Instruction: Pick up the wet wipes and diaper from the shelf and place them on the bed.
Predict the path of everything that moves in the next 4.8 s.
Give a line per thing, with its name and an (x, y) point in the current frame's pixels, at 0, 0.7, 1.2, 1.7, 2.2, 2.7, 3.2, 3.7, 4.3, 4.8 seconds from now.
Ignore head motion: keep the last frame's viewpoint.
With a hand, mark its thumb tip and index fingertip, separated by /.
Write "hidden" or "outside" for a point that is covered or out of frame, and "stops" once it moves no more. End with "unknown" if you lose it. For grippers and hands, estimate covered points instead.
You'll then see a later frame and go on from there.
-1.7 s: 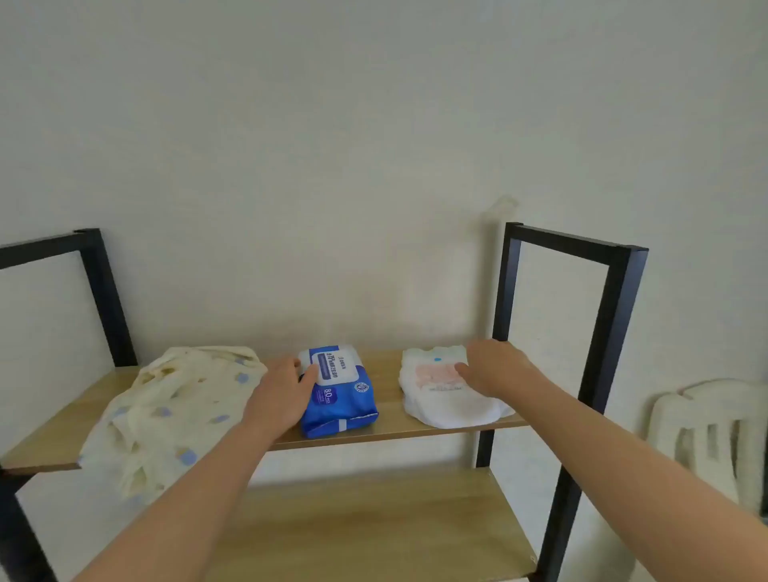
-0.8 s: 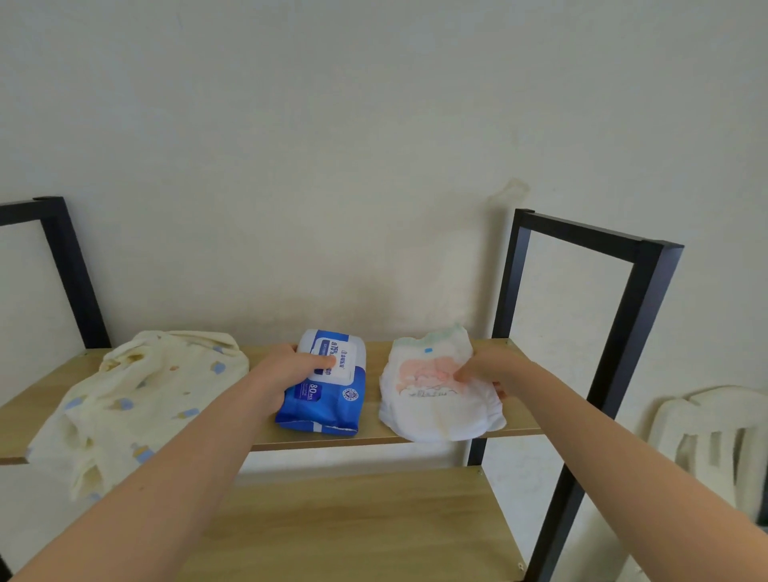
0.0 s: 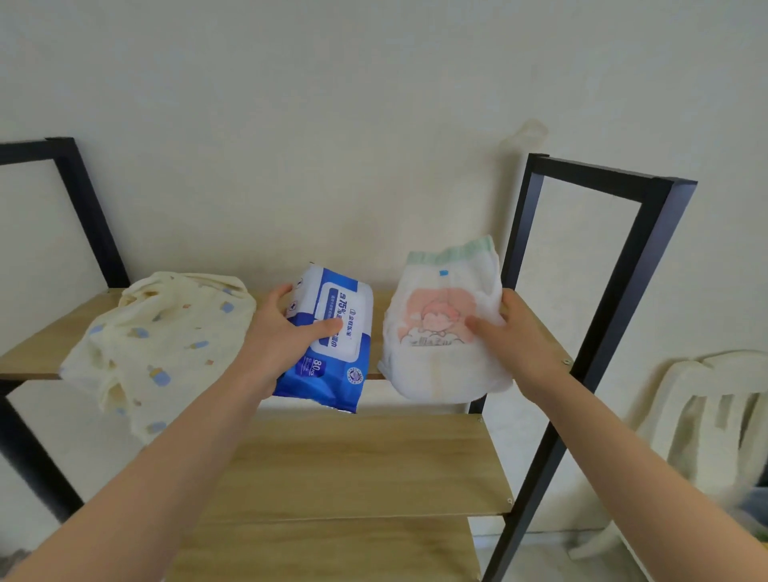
blue and white wet wipes pack: (326, 337) outside outside hidden hidden hidden hidden hidden hidden hidden
white diaper with pink print: (444, 324) (414, 540) outside outside hidden hidden hidden hidden hidden hidden
left hand: (344, 318)/(307, 287) outside outside unknown
right hand: (469, 312)/(478, 296) (437, 517)/(436, 479) outside outside unknown

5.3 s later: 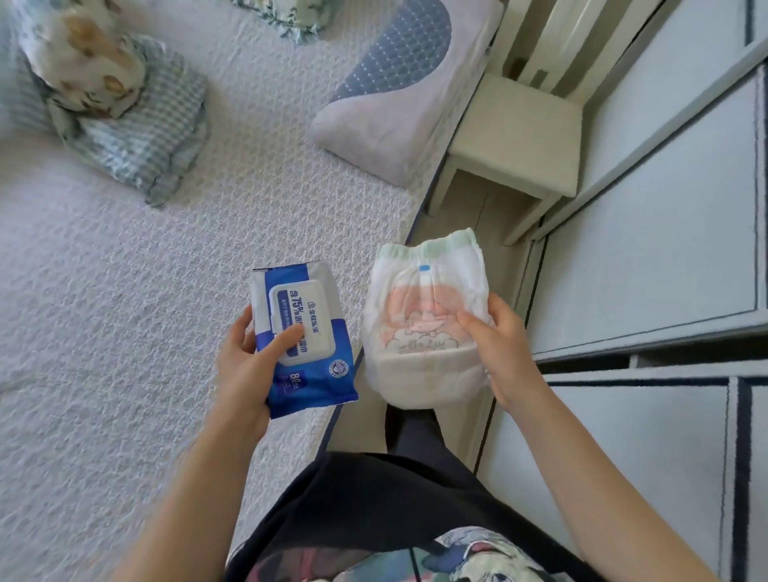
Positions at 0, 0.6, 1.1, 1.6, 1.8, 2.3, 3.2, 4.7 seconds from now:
blue and white wet wipes pack: (304, 338) (298, 244) (238, 208) (225, 214) (217, 226) (210, 236) (205, 244) (206, 246)
white diaper with pink print: (427, 320) (382, 178) (300, 138) (256, 145) (248, 166) (239, 194) (248, 201) (244, 199)
left hand: (297, 328)/(267, 305) (288, 232)/(250, 237) (223, 191)/(190, 215) (214, 199)/(188, 226) (209, 213)/(184, 240) (205, 227)/(183, 249) (203, 239)/(184, 247) (232, 234)/(216, 236)
right hand: (458, 311)/(456, 296) (404, 160)/(392, 146) (313, 115)/(300, 107) (260, 124)/(249, 121) (248, 149)/(240, 145) (242, 181)/(235, 178) (253, 185)/(243, 167) (257, 164)/(232, 160)

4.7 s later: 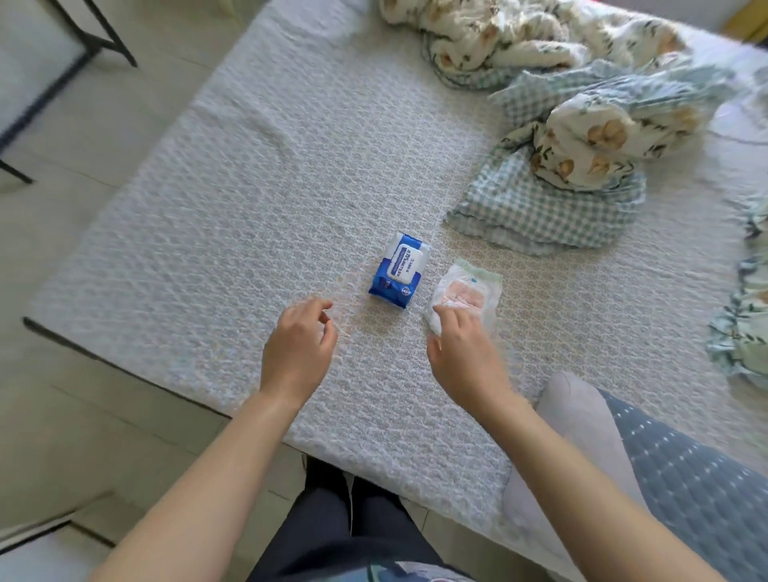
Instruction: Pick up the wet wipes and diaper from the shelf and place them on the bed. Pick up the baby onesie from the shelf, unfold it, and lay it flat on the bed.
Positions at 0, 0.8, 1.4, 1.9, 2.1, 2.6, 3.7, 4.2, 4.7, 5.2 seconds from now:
left hand: (329, 319)/(331, 301) outside outside outside outside outside outside outside outside outside
right hand: (431, 336)/(437, 305) (96, 455)/(103, 410) outside outside outside outside outside outside outside outside

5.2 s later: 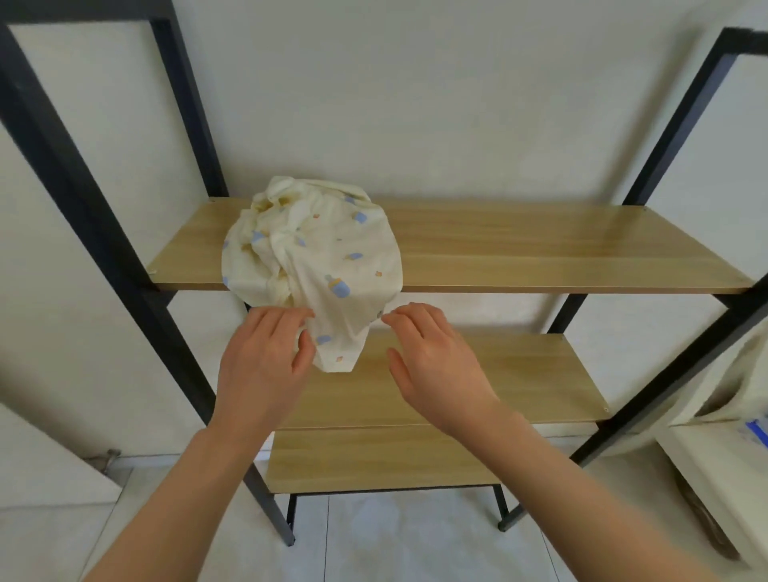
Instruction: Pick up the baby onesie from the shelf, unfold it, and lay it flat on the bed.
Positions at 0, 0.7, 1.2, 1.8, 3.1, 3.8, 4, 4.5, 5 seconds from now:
cream patterned baby onesie: (314, 262) (325, 261) (338, 246) (333, 231) (449, 333) (532, 550) (493, 572) outside outside
left hand: (300, 331)/(303, 314) (285, 251)/(288, 235) (328, 178)/(320, 178) (334, 151)/(340, 138) (458, 270)/(440, 310) (414, 501)/(425, 515) outside outside outside
right hand: (400, 348)/(392, 319) (349, 276)/(352, 274) (406, 180)/(393, 185) (377, 196)/(379, 202) (594, 172)/(594, 194) (646, 416)/(656, 449) (602, 483)/(618, 506) outside outside

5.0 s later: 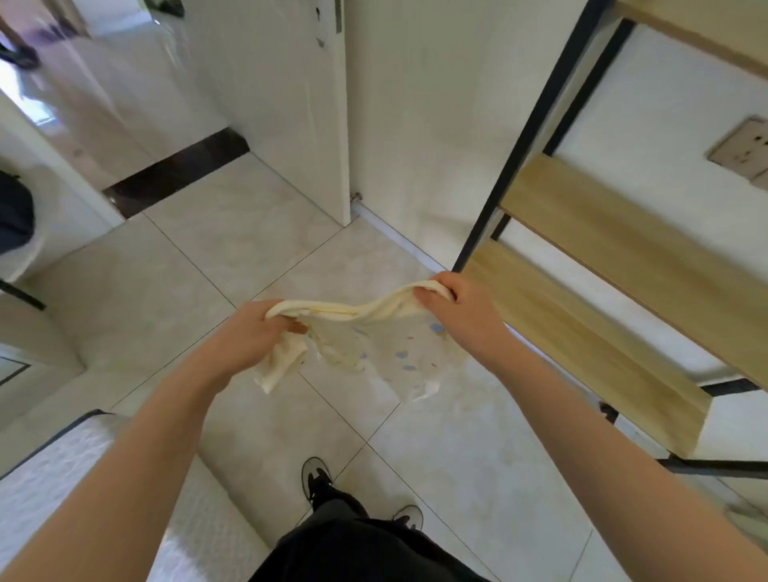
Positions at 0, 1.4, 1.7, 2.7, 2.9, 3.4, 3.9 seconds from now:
cream patterned baby onesie: (366, 338) (32, 238) outside outside outside outside outside
left hand: (293, 316)/(312, 320) outside outside outside outside outside outside
right hand: (420, 288)/(423, 302) (57, 231)/(6, 222) outside outside outside outside outside

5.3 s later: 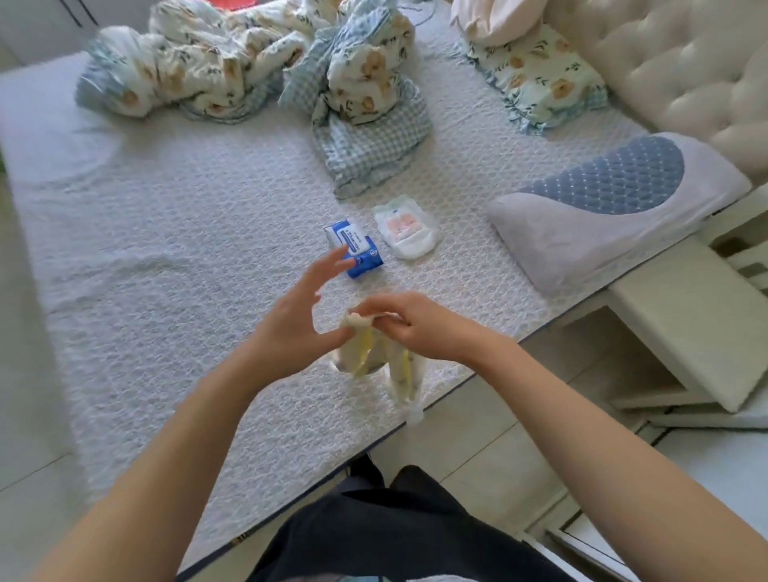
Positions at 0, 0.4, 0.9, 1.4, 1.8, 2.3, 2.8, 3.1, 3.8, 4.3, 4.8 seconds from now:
cream patterned baby onesie: (382, 354) (358, 330) (308, 291) (303, 330) (312, 352) (327, 350) (315, 340) (306, 332) (303, 326) (302, 325) (301, 311)
left hand: (360, 329)/(349, 249) (333, 305)/(325, 315) (238, 243)/(243, 269) (241, 317)/(230, 342) (245, 330)/(234, 351) (255, 332)/(249, 339) (237, 308)/(233, 314) (222, 293)/(218, 298) (228, 300)/(216, 292) (231, 316)/(215, 298) (273, 321)/(265, 312)
right hand: (372, 316)/(350, 313) (351, 291)/(350, 288) (363, 260)/(374, 261) (340, 268)/(351, 273) (331, 285)/(345, 285) (332, 290)/(341, 287) (321, 259)/(314, 261) (315, 249)/(310, 258) (314, 253)/(307, 241) (329, 258)/(315, 246) (352, 270)/(342, 260)

